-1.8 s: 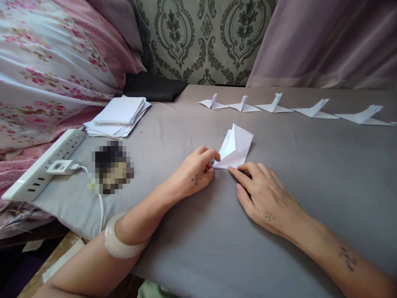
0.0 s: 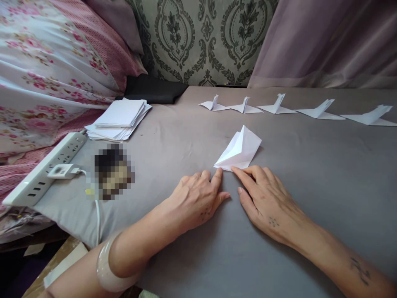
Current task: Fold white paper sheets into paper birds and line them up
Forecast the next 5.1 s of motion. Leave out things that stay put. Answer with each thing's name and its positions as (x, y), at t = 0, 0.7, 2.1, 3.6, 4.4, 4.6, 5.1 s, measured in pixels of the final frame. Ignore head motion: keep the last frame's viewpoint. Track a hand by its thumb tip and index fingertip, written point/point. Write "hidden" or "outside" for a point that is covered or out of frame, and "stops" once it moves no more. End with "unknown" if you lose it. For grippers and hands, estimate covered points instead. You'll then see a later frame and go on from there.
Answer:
partly folded white paper bird: (239, 151) (240, 151) (242, 153) (247, 145) (248, 141) (251, 144) (246, 161)
left hand: (228, 195)/(222, 171) (224, 189)/(211, 176) (219, 170)/(215, 172) (234, 158)/(246, 156) (228, 135)/(224, 130) (224, 146)/(220, 132) (246, 195)/(253, 178)
right hand: (241, 190)/(232, 169) (241, 190)/(229, 172) (259, 190)/(250, 183) (268, 177)/(257, 158) (272, 176)/(265, 168) (274, 180)/(269, 165) (270, 189)/(257, 180)

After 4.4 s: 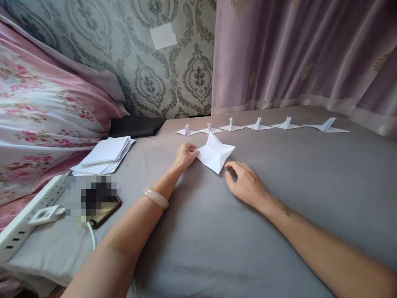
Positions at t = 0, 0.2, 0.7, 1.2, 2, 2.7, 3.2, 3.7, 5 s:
partly folded white paper bird: (215, 153) (213, 155) (210, 167) (210, 166) (209, 165) (209, 164) (211, 163) (210, 164) (219, 163)
left hand: (199, 152)/(196, 149) (196, 160)/(193, 150) (212, 190)/(215, 176) (225, 184)/(220, 189) (218, 179)/(221, 183) (223, 177)/(221, 182) (217, 175)/(215, 176) unknown
right hand: (230, 174)/(225, 169) (232, 176)/(227, 167) (231, 183)/(223, 179) (242, 188)/(235, 185) (250, 180)/(240, 181) (252, 188)/(238, 184) (240, 192)/(235, 192) (230, 191)/(228, 184) (227, 191)/(222, 178)

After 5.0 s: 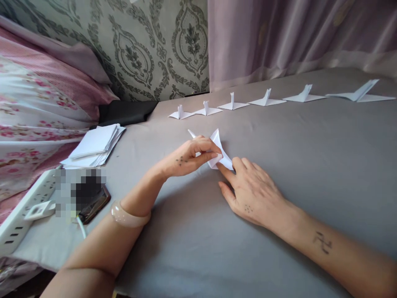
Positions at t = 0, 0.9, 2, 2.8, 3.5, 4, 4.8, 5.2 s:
left hand: (218, 154)/(222, 159) (220, 163)/(231, 156) (214, 168)/(220, 170) (214, 167)/(219, 168) (214, 168)/(223, 171) (214, 171)/(226, 175) (213, 175)/(224, 178) (203, 168)/(211, 173)
right hand: (224, 183)/(219, 167) (223, 181)/(222, 171) (244, 171)/(234, 171) (233, 163)/(233, 168) (233, 171)/(240, 179) (233, 173)/(242, 183) (235, 184)/(231, 185) (239, 185)/(244, 194)

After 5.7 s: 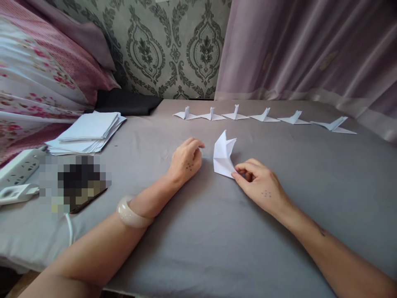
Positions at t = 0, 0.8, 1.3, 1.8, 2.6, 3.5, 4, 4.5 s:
left hand: (195, 151)/(204, 149) (229, 178)/(221, 180) (227, 175)/(220, 181) (221, 176)/(221, 181) (222, 170)/(225, 175) (223, 167)/(222, 167) (215, 156)/(214, 158) (217, 149)/(216, 157)
right hand: (236, 172)/(236, 171) (256, 182)/(246, 181) (252, 177)/(244, 174) (249, 174)/(248, 181) (247, 170)/(248, 175) (243, 177)/(233, 176) (240, 179)/(232, 175) (238, 179)/(231, 172)

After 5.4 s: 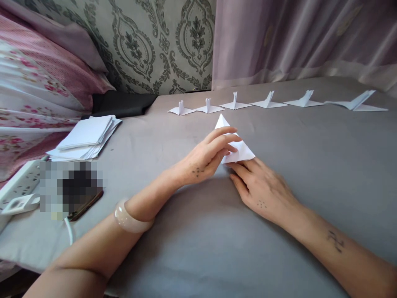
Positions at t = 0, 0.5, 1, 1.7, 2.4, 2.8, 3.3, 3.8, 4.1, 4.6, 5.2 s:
partly folded white paper bird: (232, 142) (222, 149) (218, 149) (223, 148) stops
left hand: (226, 151)/(243, 146) (209, 152)/(210, 150) (207, 160)/(211, 161) (215, 165)/(221, 167) (224, 174)/(226, 170) (221, 176)/(232, 166) (218, 175)/(237, 167) (223, 173)/(236, 165) (230, 172)/(223, 165) (228, 169)/(222, 166) (228, 168)/(221, 168)
right hand: (236, 175)/(228, 164) (232, 178)/(227, 168) (229, 177)/(224, 168) (228, 182)/(221, 168) (243, 163)/(241, 173) (243, 165)/(245, 172) (261, 164)/(252, 160) (258, 167)/(247, 163) (252, 168)/(243, 163) (247, 167)/(238, 165) (250, 166)/(238, 164)

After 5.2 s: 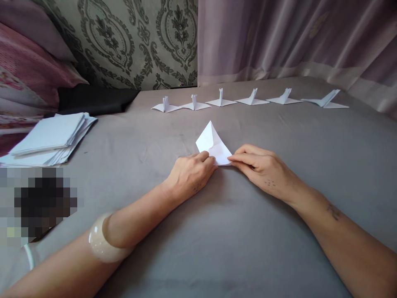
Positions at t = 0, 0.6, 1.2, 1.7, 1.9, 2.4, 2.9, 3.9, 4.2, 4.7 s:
left hand: (216, 166)/(209, 166) (208, 167)/(206, 172) (215, 165)/(209, 169) (216, 160)/(210, 165) (218, 162)/(212, 165) (227, 161)/(216, 162) (215, 164)/(215, 162) (203, 177)/(207, 174) (200, 157)/(199, 163) (193, 133)/(195, 143)
right hand: (237, 162)/(226, 162) (237, 161)/(230, 163) (236, 157)/(228, 160) (235, 151)/(228, 145) (234, 154)/(226, 153) (236, 157)/(229, 159) (238, 160)/(230, 163) (249, 173)/(231, 174) (254, 163)/(243, 168) (226, 178)/(202, 166)

